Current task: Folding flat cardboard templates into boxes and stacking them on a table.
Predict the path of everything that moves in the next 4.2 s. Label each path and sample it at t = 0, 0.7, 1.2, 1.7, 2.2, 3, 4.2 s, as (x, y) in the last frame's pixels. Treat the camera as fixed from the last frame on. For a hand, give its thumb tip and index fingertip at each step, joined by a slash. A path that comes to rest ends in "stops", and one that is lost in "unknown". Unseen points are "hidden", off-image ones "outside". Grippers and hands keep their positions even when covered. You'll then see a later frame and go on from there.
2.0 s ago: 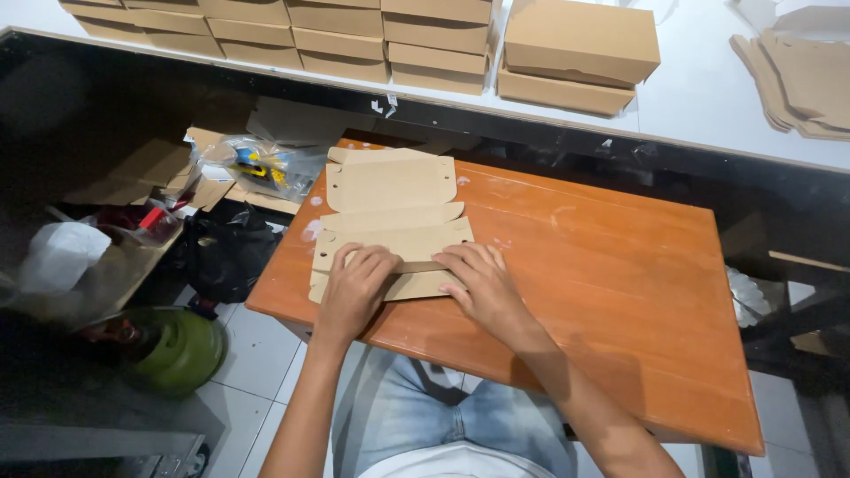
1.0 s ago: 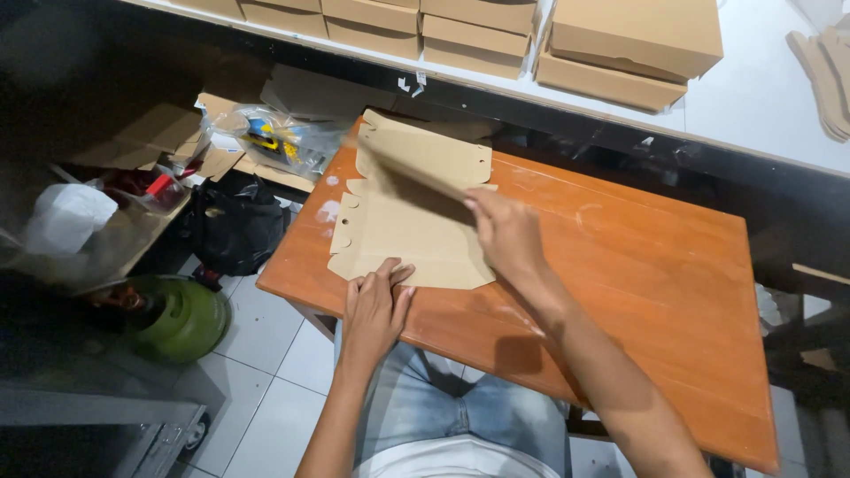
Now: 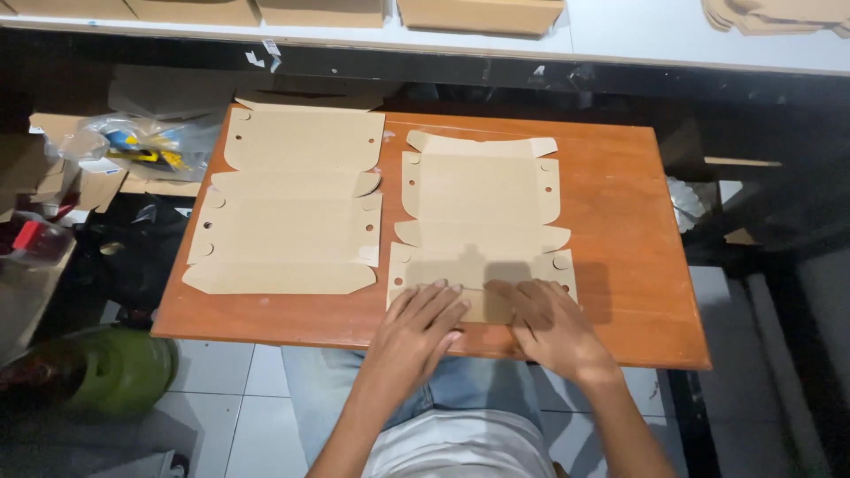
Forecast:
flat brown cardboard box template: (481, 232) (483, 231) (487, 246) (502, 270) (500, 254) (501, 251) (509, 252)
left hand: (452, 329)/(465, 307) (440, 336)/(441, 291) (451, 366)/(454, 318) (435, 322)/(438, 307) (464, 288)/(462, 242) (473, 283)/(466, 246) (486, 308)/(474, 240)
right hand: (521, 317)/(489, 289) (512, 347)/(528, 297) (485, 368)/(490, 317) (555, 326)/(542, 321) (513, 256)/(497, 240) (521, 275)/(539, 238) (516, 218)/(502, 178)

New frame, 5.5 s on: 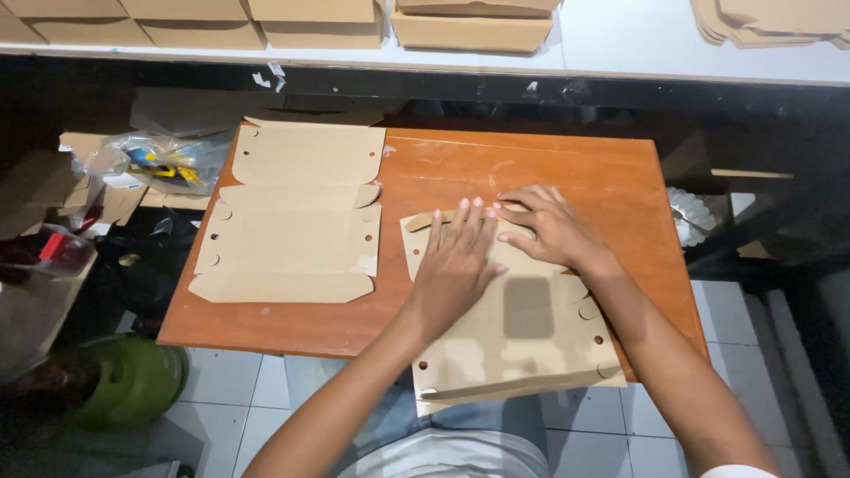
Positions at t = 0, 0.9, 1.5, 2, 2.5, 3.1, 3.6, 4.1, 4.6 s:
flat brown cardboard box template: (507, 303) (511, 305) (496, 297) (496, 301) (490, 292) (480, 290) (482, 292) (483, 295) (484, 301)
left hand: (507, 270)/(499, 223) (466, 224)/(458, 212) (455, 243)/(449, 240) (452, 323)/(469, 272) (482, 324)/(479, 262) (476, 311)/(466, 247) (456, 316)/(450, 250) (465, 326)/(454, 248) (457, 280)/(467, 250)
right hand: (505, 236)/(496, 214) (510, 219)/(504, 201) (547, 233)/(542, 230) (541, 312)/(547, 317) (531, 317)/(536, 317) (489, 316)/(486, 253) (523, 327)/(522, 257) (508, 333)/(495, 244) (620, 240)/(578, 208)

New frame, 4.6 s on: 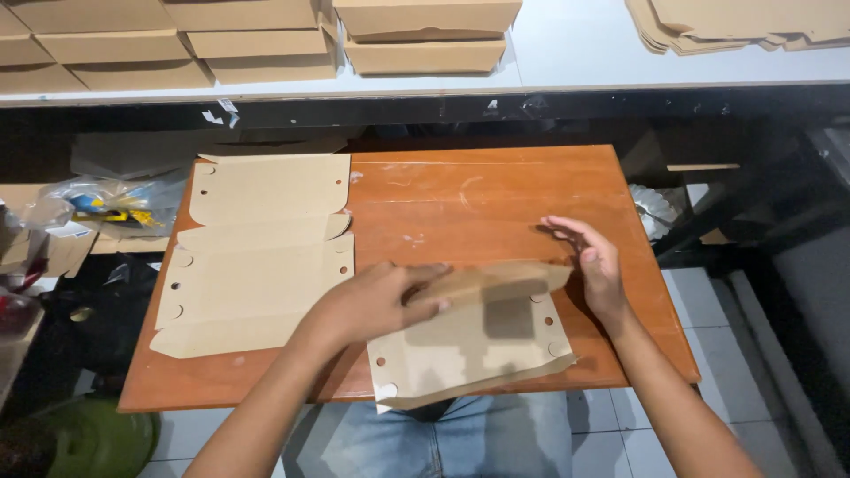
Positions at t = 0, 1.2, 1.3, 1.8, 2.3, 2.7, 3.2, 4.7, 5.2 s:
flat brown cardboard box template: (467, 325) (466, 266) (465, 265) (465, 266) (463, 266) (473, 271) (484, 266) (491, 272) (499, 286)
left hand: (437, 307)/(444, 273) (417, 397)/(407, 384) (411, 382)/(406, 368) (414, 380)/(431, 362) (411, 390)/(419, 363) (428, 375)/(411, 324) (432, 366)/(443, 345) (453, 302)/(432, 265) (459, 324)/(438, 282)
right hand: (594, 248)/(549, 217) (520, 369)/(498, 356) (504, 379)/(491, 358) (502, 376)/(487, 358) (433, 413)/(423, 372) (434, 411)/(423, 380) (457, 381)/(444, 348) (442, 286)/(427, 259) (440, 254)/(438, 256)

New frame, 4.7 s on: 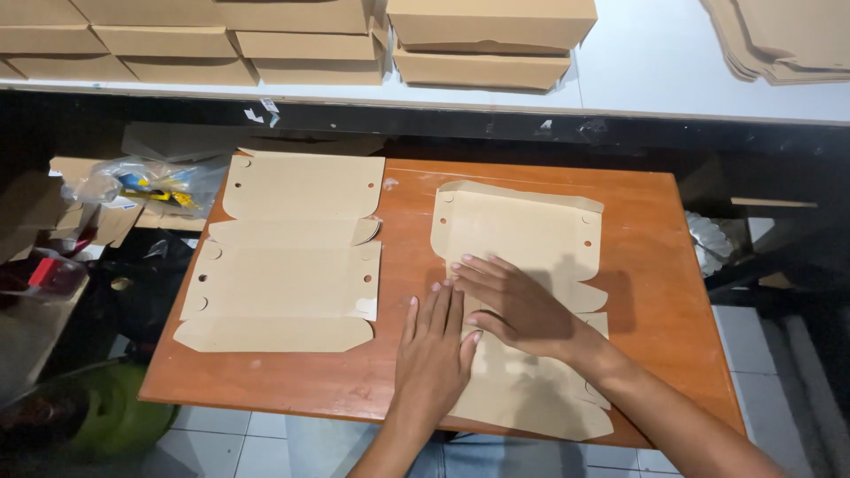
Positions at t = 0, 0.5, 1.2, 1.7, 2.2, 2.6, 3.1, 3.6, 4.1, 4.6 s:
flat brown cardboard box template: (521, 305) (527, 321) (537, 341) (535, 336) (541, 345) (538, 349) (539, 353) (531, 357) (553, 332) (547, 329)
left hand: (476, 333)/(458, 290) (480, 358)/(461, 310) (490, 309)/(470, 277) (486, 298)/(470, 262) (511, 321)/(479, 268) (508, 321)/(477, 271) (507, 320)/(478, 272) (494, 273)/(483, 267) (470, 253)/(476, 236) (489, 256)/(494, 235)
right hand: (466, 315)/(452, 283) (467, 279)/(464, 280) (482, 262)/(472, 224) (507, 259)/(466, 259) (496, 245)/(465, 203) (500, 231)/(456, 210) (508, 247)/(485, 234) (521, 257)/(481, 242) (572, 224)/(580, 201) (552, 224)/(550, 201)

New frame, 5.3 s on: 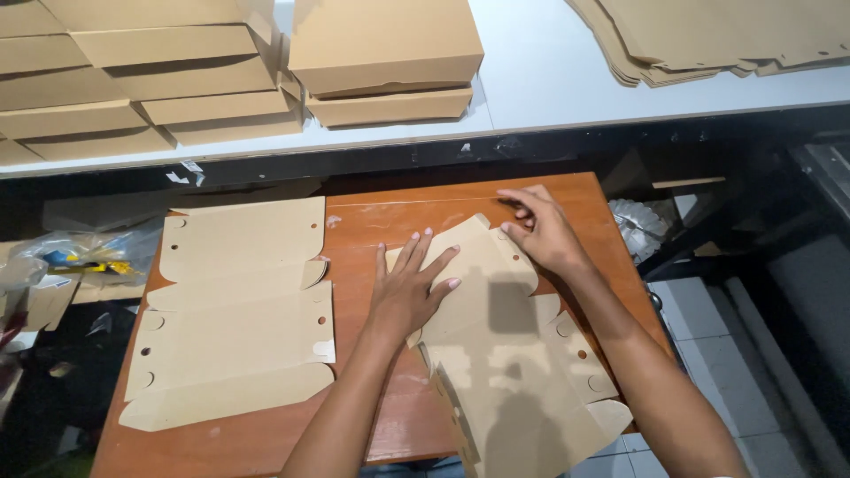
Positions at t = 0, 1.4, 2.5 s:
flat brown cardboard box template: (502, 339) (481, 350) (453, 363)
left hand: (458, 278)/(457, 251) (463, 282)/(464, 256) (478, 306)/(475, 245)
right hand: (504, 235)/(495, 199) (491, 295)/(477, 272) (475, 364)/(464, 335)

